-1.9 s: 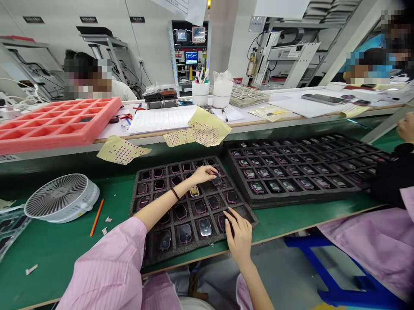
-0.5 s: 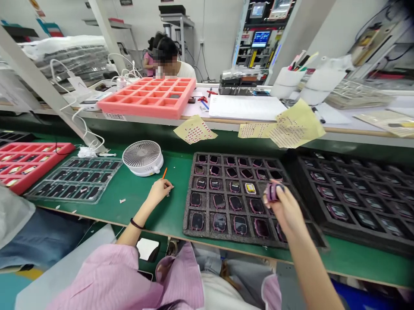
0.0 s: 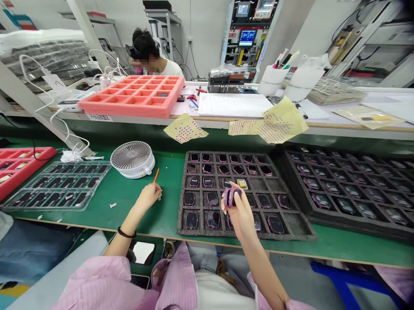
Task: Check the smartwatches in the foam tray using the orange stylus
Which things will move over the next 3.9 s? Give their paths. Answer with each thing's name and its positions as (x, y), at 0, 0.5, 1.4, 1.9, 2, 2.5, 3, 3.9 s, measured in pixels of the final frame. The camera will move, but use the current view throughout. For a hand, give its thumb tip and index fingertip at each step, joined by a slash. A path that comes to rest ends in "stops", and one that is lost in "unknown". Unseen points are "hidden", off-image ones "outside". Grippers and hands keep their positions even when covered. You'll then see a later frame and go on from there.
stack of purple smartwatches: (231, 196) (221, 197) (253, 201) (290, 211) (289, 210) (292, 213) (260, 205) (232, 196)
left hand: (160, 190)/(160, 193) (210, 192)/(212, 191) (242, 210)/(253, 197) (241, 182)/(245, 188) (242, 181)/(245, 187) (245, 176)/(249, 182) (169, 190)/(169, 189) (225, 193)/(224, 190)
right hand: (235, 192)/(231, 184) (225, 194)/(224, 183) (253, 201)/(258, 190) (293, 207)/(292, 199) (296, 207)/(293, 199) (296, 209)/(294, 200) (261, 200)/(260, 192) (233, 196)/(235, 183)

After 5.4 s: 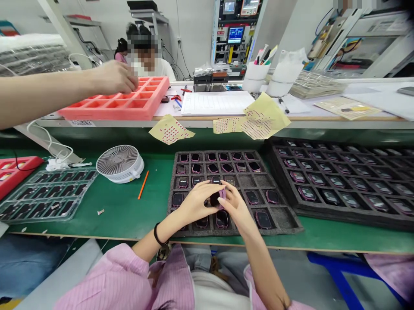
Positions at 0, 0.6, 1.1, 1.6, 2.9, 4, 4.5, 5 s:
orange stylus: (143, 185) (143, 185) (143, 185) (143, 185) (143, 185) (143, 185) (145, 185) (159, 181)
stack of purple smartwatches: (217, 198) (228, 205) (239, 206) (254, 196) (255, 174) hidden hidden hidden
left hand: (220, 205)/(228, 188) (224, 209)/(237, 197) (229, 216)/(242, 195) (248, 202)/(267, 190) (255, 181)/(264, 169) (190, 172)/(191, 171) (139, 191)/(151, 188) (156, 182)/(157, 185)
right hand: (218, 198)/(220, 180) (225, 216)/(222, 201) (238, 215)/(230, 198) (250, 200)/(248, 190) (258, 177)/(254, 170) (260, 171)/(258, 167) (185, 159)/(186, 159) (179, 157)/(179, 153)

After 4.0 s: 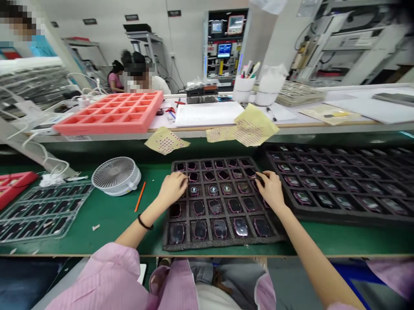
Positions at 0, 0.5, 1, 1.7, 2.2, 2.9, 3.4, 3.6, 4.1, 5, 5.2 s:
orange stylus: (140, 196) (142, 197) (156, 192) (156, 181) (156, 177) (147, 193) (153, 191) (155, 187) (155, 182) (145, 182) (136, 188)
purple smartwatch: (180, 166) (180, 166) (176, 165) (167, 176) (167, 176) (175, 166) stops
purple smartwatch: (193, 165) (193, 165) (193, 165) (193, 165) (193, 165) (193, 165) (193, 165) (191, 162) (172, 176) (170, 178) (176, 175)
purple smartwatch: (208, 164) (208, 164) (208, 164) (208, 164) (208, 164) (208, 164) (208, 164) (208, 164) (208, 164) (208, 164) (195, 163)
left hand: (186, 182)/(187, 181) (135, 204)/(147, 201) (152, 194)/(153, 197) (163, 184)/(169, 190) (160, 181)/(164, 189) (154, 194)/(151, 204) (159, 193)/(159, 199) (160, 191)/(164, 195) (166, 182)/(170, 192) (163, 180)/(163, 189) (153, 187)/(149, 196)
right hand: (255, 178)/(252, 174) (181, 169)/(182, 168) (175, 168)/(175, 164) (165, 169)/(170, 173) (166, 167)/(172, 178) (176, 164)/(176, 162) (188, 164)/(193, 165) (183, 163)/(190, 163) (166, 169)/(172, 171) (168, 174)/(171, 174) (187, 159)/(188, 162)

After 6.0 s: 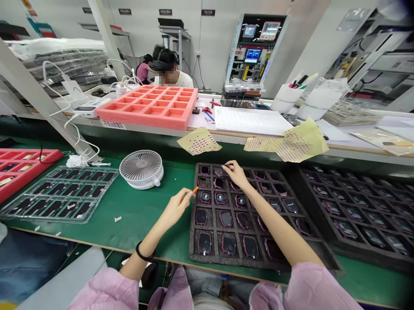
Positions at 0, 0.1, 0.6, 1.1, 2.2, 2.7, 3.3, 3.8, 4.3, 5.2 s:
orange stylus: (194, 191) (202, 189) (207, 186) (207, 187) (172, 198) (184, 197) (215, 190) (217, 190) (215, 192) (177, 196)
purple smartwatch: (226, 168) (215, 173) (213, 180) (213, 184) hidden (234, 173) stops
purple smartwatch: (247, 172) (247, 172) (247, 172) (247, 172) (247, 172) (247, 173) (223, 187) (224, 187) (223, 189) hidden
left hand: (192, 192)/(194, 197) (200, 190)/(202, 199) (207, 187)/(207, 199) (208, 187)/(208, 199) (178, 197)/(177, 204) (184, 198)/(187, 205) (214, 191)/(215, 203) (215, 193)/(215, 205) (216, 194)/(217, 206) (185, 195)/(181, 204)
right hand: (221, 164)/(224, 166) (215, 166)/(214, 166) (208, 170)/(211, 178) (206, 171)/(213, 184) (215, 181)/(212, 173) (240, 167)/(246, 171) (219, 177)/(222, 184) (219, 175)/(222, 182) (216, 178)/(220, 185) unknown

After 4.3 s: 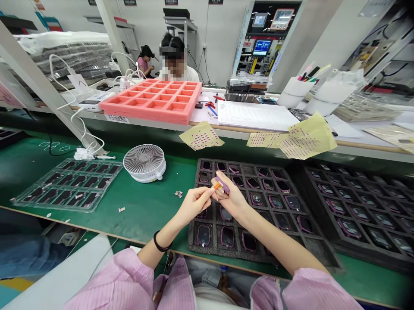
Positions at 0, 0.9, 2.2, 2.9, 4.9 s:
orange stylus: (215, 187) (178, 190) (205, 191) (224, 190) (197, 197)
purple smartwatch: (223, 184) hidden hidden (248, 173) (248, 173)
purple smartwatch: (263, 172) hidden (253, 171) (232, 188) hidden
left hand: (215, 189)/(217, 201) (186, 190)/(182, 198) (203, 192)/(206, 198) (225, 191)/(223, 206) (197, 198)/(202, 204)

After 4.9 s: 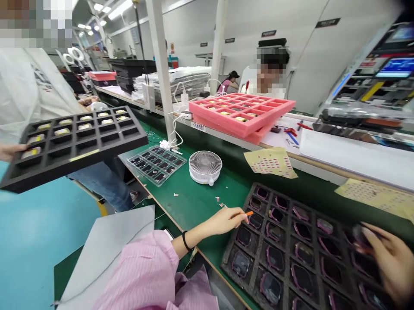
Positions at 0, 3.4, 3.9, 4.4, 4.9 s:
orange stylus: (247, 214) hidden hidden (179, 222) (177, 214)
black foam tray with yellow parts: (76, 141) (158, 181) (188, 154) (220, 123) (257, 89)
left hand: (247, 215)/(250, 225) (158, 212)/(158, 221) unknown

